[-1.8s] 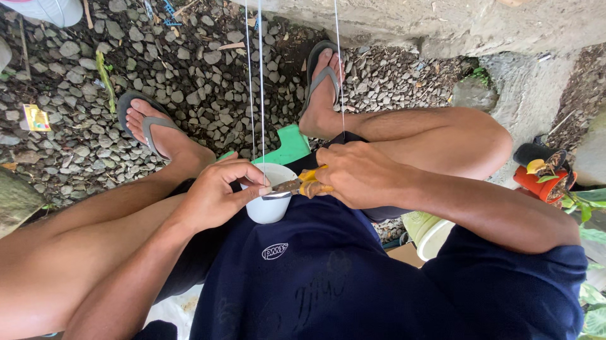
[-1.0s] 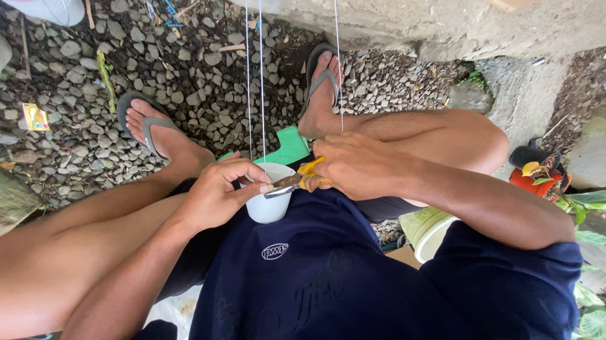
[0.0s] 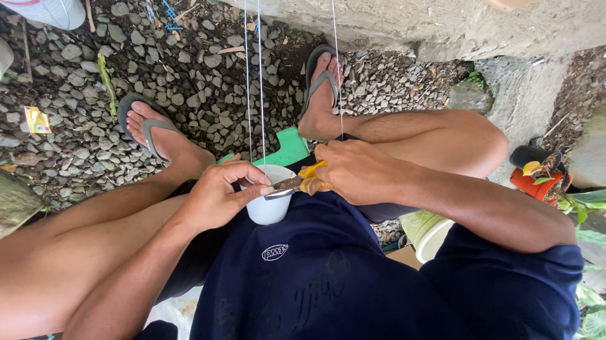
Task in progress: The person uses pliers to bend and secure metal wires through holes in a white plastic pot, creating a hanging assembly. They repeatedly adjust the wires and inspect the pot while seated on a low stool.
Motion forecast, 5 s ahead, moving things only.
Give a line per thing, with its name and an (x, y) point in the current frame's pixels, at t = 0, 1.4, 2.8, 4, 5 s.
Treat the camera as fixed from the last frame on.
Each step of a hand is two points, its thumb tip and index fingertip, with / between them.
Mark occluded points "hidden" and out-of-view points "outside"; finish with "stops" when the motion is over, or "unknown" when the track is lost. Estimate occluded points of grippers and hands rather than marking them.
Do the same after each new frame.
small white plastic pot: (269, 198) (268, 193) (271, 188) (269, 186) (271, 170)
yellow-handled pliers: (306, 179) (312, 161) (315, 162) (364, 31) outside
three-strand wire hanger: (261, 87) (265, 81) (267, 79) (265, 8) outside
left hand: (267, 190)/(265, 185) (267, 191)/(270, 184) (271, 198)/(270, 186) (269, 185)/(268, 179) (262, 160)/(264, 153)
right hand: (320, 190)/(326, 180) (321, 179)/(317, 167) (322, 181)/(318, 168) (349, 64)/(362, 59) (332, 68)/(322, 71)

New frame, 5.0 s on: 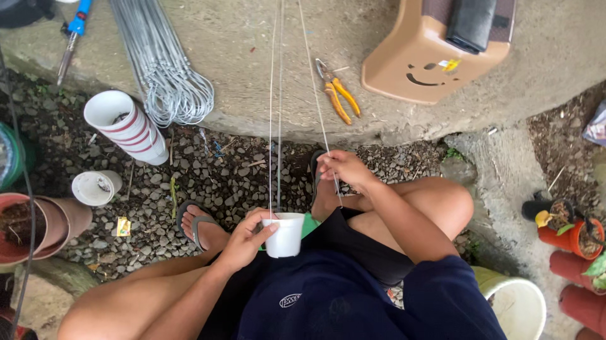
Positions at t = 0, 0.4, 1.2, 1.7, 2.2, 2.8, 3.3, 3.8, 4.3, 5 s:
small white plastic pot: (284, 235) (286, 238) (266, 218) (267, 220) (267, 220) (269, 220) (278, 223) (279, 234) (280, 240) (284, 241)
yellow-handled pliers: (334, 89) (334, 89) (334, 89) (334, 89) (334, 89) (334, 89) (334, 89) (334, 89) (334, 89) (335, 74)
three-strand wire hanger: (280, 99) (280, 97) (277, 117) (280, 120) (279, 122) (280, 125) (270, 131) (272, 125) (271, 118) (268, 127)
left hand: (276, 227)/(278, 223) (283, 232)/(285, 228) (238, 203)/(250, 196) (237, 205)/(252, 199) (238, 205)/(250, 198) (241, 205)/(253, 188) (260, 213)/(245, 190) (280, 233)/(276, 209) (280, 234)/(282, 226) (281, 239)/(284, 232)
right hand: (326, 159)/(320, 162) (345, 159)/(341, 161) (283, 187)/(281, 183) (283, 194)/(281, 189) (280, 194)/(280, 190) (283, 203)/(284, 196) (276, 211)/(280, 203) (280, 221)/(283, 214) (288, 208)/(293, 206) (331, 95)/(354, 75)

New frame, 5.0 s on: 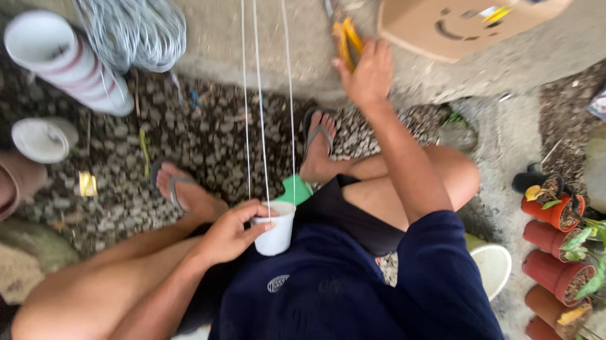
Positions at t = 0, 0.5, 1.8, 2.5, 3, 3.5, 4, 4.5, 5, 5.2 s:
yellow-handled pliers: (345, 36) hidden (296, 211) stops
three-strand wire hanger: (260, 96) (260, 144) (263, 147) (258, 147) (260, 146) (264, 144) (262, 143) (264, 141) stops
left hand: (271, 226)/(274, 219) (265, 235)/(266, 224) (268, 240)/(267, 225) (265, 232)/(262, 230) (266, 230)/(263, 228) (264, 231)/(267, 221) (267, 230)/(268, 225) stops

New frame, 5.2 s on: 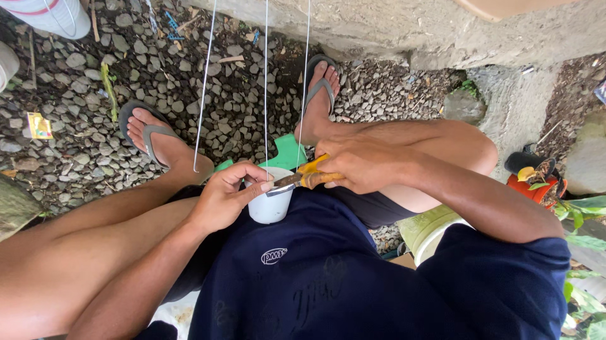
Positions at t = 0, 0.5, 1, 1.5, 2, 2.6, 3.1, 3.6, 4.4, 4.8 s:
three-strand wire hanger: (266, 83) (265, 82) (265, 83) (270, 87) (268, 87) (269, 86) (272, 85) stops
right hand: (327, 189)/(313, 186) (329, 187)/(318, 185) (328, 196)/(318, 186) (332, 187)/(324, 182) (334, 187)/(326, 185) (329, 186)/(325, 181) (328, 189)/(317, 186) (330, 192)/(315, 189) (330, 189)/(326, 183) (326, 192)/(320, 167)

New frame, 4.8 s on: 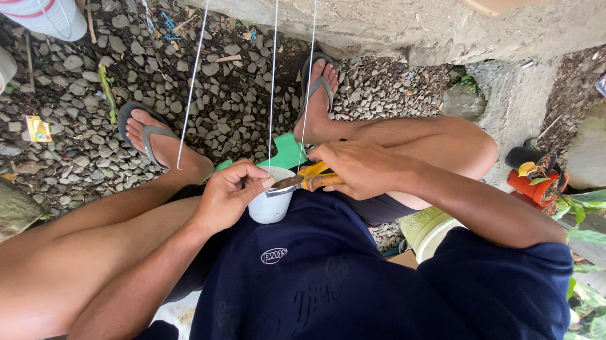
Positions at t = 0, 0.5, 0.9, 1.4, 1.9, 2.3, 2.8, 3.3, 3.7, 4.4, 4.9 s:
three-strand wire hanger: (273, 83) (273, 84) (273, 85) (276, 86) (275, 86) (275, 87) (275, 86) (272, 84) (277, 80) outside outside
left hand: (269, 184)/(269, 182) (268, 185)/(269, 183) (268, 185)/(268, 182) (268, 186)/(270, 183) (269, 186)/(270, 183) (270, 186)/(270, 183) (270, 186)/(270, 182) (269, 185)/(269, 182) (271, 184)/(270, 181) (267, 180)/(270, 175) (266, 173)/(267, 167)
right hand: (324, 190)/(317, 165) (317, 191)/(318, 171) (325, 197)/(324, 176) (324, 195)/(321, 184) (322, 194)/(322, 185) (321, 191)/(324, 183) (319, 191)/(325, 183) (320, 189)/(327, 181) (321, 192)/(328, 182) (323, 182)/(323, 174) (322, 182)/(322, 170)

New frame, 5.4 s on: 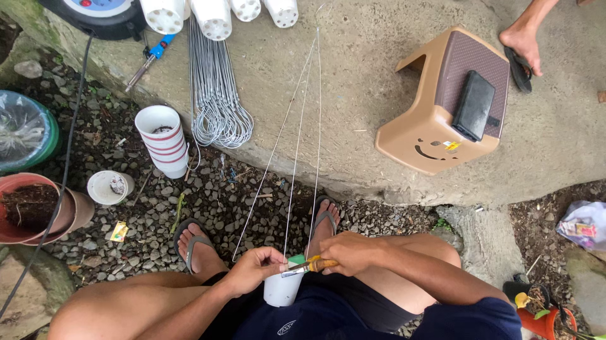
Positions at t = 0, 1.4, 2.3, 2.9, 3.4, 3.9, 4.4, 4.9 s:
three-strand wire hanger: (297, 142) (298, 144) (299, 142) (300, 138) (294, 195) (290, 209) stops

